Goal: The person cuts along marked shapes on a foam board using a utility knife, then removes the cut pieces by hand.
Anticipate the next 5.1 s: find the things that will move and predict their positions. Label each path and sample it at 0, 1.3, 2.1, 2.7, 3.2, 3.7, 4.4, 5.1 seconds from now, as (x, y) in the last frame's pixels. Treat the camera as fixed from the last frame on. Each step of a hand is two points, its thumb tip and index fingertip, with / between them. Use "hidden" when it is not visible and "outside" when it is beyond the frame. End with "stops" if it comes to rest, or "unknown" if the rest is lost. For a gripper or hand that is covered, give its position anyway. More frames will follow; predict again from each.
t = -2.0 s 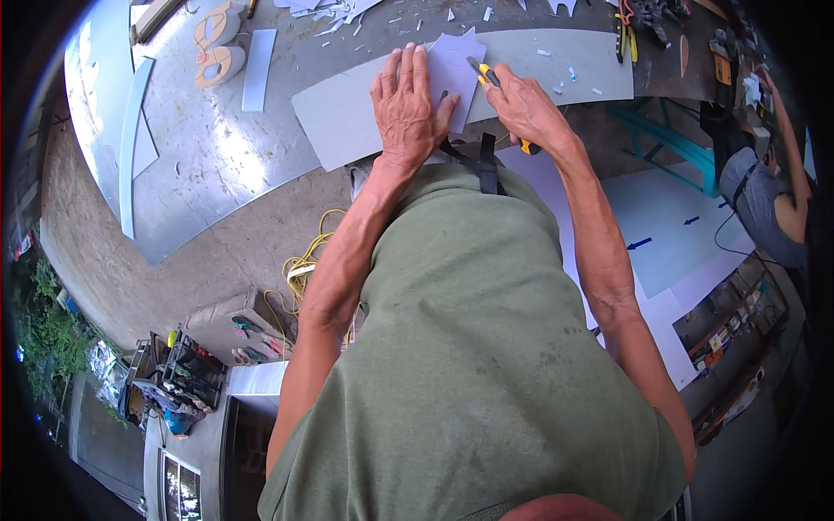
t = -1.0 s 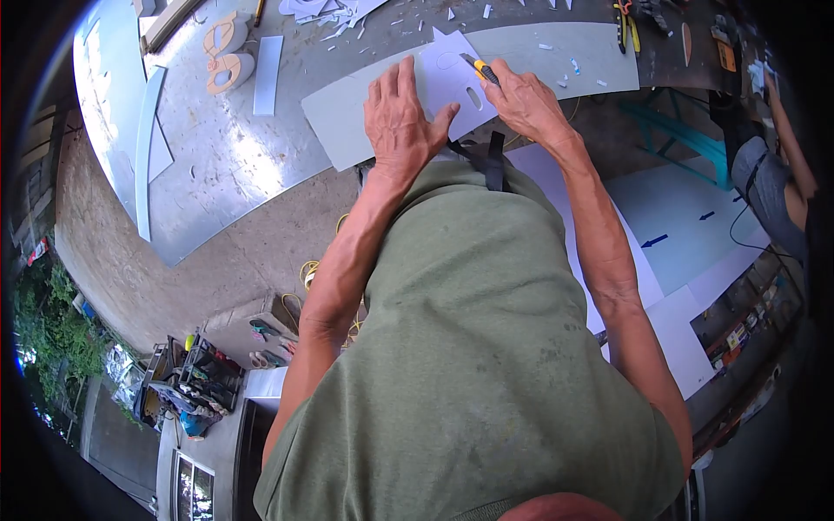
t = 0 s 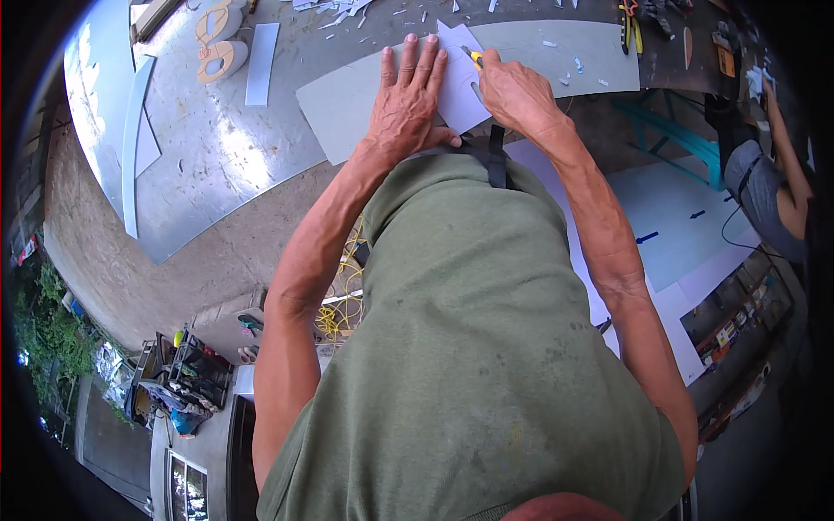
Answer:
white foam board piece with oval slot: (459, 78) (464, 75) (456, 71) (478, 65) (498, 99) (486, 83) (445, 63) (444, 64)
yellow and black utility knife: (485, 70) (495, 101) (494, 102) (548, 109) (603, 124) (583, 106) (490, 100) (467, 94)
left hand: (456, 141)/(441, 51) (472, 135)/(445, 58) (433, 69)/(410, 35) (419, 81)/(423, 79) (398, 140)/(419, 129) (386, 115)/(409, 95) (429, 103)/(411, 69) (431, 102)/(418, 71)
right hand: (486, 79)/(495, 73) (474, 79)/(488, 91) (475, 81)/(486, 78) (571, 72)/(541, 80) (589, 115)/(577, 91) (563, 95)/(561, 81) (471, 90)/(485, 96) (452, 92)/(469, 88)

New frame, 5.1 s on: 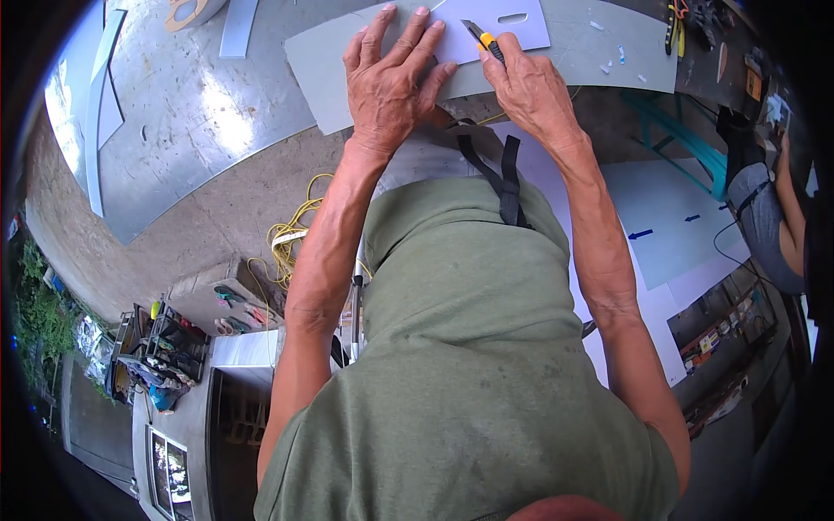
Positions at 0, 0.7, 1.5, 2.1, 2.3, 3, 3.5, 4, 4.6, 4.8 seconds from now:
yellow and black utility knife: (500, 63) (499, 60) (492, 52) (500, 74) (500, 77) (508, 80) (502, 85) (507, 98) (521, 88) (506, 83)
right hand: (484, 57)/(503, 56) (485, 56)/(502, 56) (481, 54)/(502, 56) (481, 56)/(503, 60) (480, 59)/(500, 62) (488, 53)/(508, 55) (480, 64)/(501, 67) (488, 72)/(507, 78) (501, 68)/(516, 75) (489, 71)/(504, 75)

